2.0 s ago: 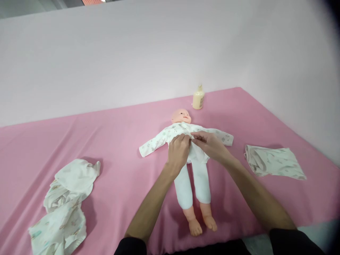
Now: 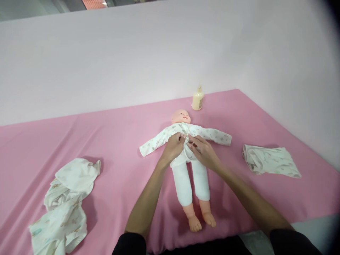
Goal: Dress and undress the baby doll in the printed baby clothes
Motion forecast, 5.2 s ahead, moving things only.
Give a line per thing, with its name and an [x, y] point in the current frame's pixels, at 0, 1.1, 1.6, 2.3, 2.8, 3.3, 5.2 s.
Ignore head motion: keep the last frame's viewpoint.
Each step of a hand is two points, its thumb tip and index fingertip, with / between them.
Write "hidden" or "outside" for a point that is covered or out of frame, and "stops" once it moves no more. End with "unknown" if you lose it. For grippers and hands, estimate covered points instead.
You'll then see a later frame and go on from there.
left hand: [186, 135]/[184, 142] [165, 168]/[168, 166] [166, 172]/[169, 175] [164, 174]/[166, 178] [167, 170]/[170, 166] [176, 169]/[183, 166] [182, 172]/[185, 165]
right hand: [189, 146]/[186, 137] [207, 157]/[203, 153] [207, 160]/[208, 150] [213, 158]/[209, 160] [210, 169]/[207, 162] [198, 169]/[191, 168] [249, 161]/[264, 154]

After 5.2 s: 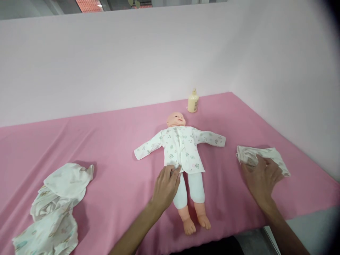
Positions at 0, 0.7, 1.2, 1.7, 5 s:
printed baby pants: [263, 157] [262, 159] [263, 160] hidden [244, 158]
left hand: [177, 174]/[180, 167] [177, 175]/[180, 167] [177, 175]/[180, 168] [177, 174]/[180, 167] [177, 193]/[173, 165]
right hand: [242, 162]/[256, 155] [243, 163]/[247, 158] [252, 160]/[254, 158] unknown

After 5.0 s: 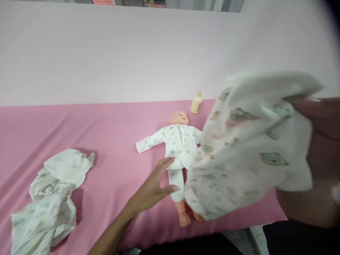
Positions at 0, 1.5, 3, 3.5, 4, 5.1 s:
printed baby pants: [250, 145] [197, 156] [200, 154] [200, 138] [198, 181] [186, 189]
left hand: [177, 185]/[175, 159] [195, 165]/[187, 137] [145, 142]/[128, 145] unknown
right hand: [301, 125]/[264, 129] [217, 140]/[216, 142] [259, 127]/[266, 124] unknown

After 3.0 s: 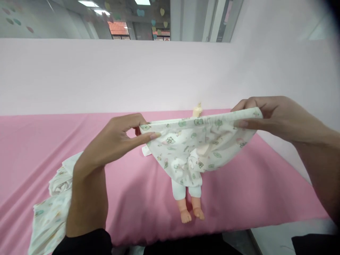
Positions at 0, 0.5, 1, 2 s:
printed baby pants: [197, 144] [192, 124] [197, 172] [187, 180]
left hand: [158, 135]/[146, 138] [129, 70]/[118, 87] unknown
right hand: [236, 125]/[243, 124] [284, 99]/[291, 110] [226, 129]/[233, 137] [192, 151]/[191, 146]

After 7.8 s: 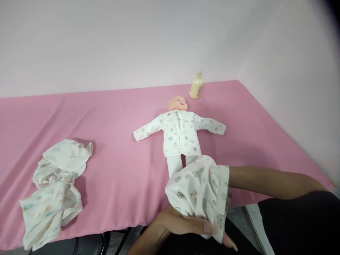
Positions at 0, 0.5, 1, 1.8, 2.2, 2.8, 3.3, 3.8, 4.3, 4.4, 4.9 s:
printed baby pants: [199, 195] [164, 210] outside [188, 233] [187, 232] [185, 216] [181, 215] [181, 210] [181, 206] stops

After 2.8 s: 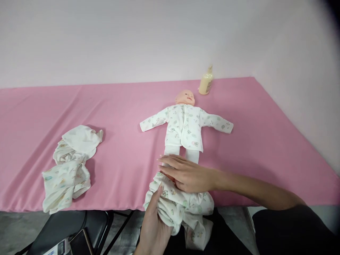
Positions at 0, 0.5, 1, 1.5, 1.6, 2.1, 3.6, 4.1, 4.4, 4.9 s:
printed baby pants: [181, 205] [176, 204] [177, 199] [177, 195] [177, 195] [177, 195] [178, 184] [176, 180] [180, 180] [181, 182]
right hand: [174, 179]/[160, 174] [169, 210]/[173, 189] [182, 186]/[183, 185] [174, 182]/[172, 170] [176, 202]/[172, 180] [183, 189]/[183, 188] [178, 162]/[180, 159] [182, 149]/[177, 145] [183, 150]/[181, 147] [183, 164]/[184, 149]

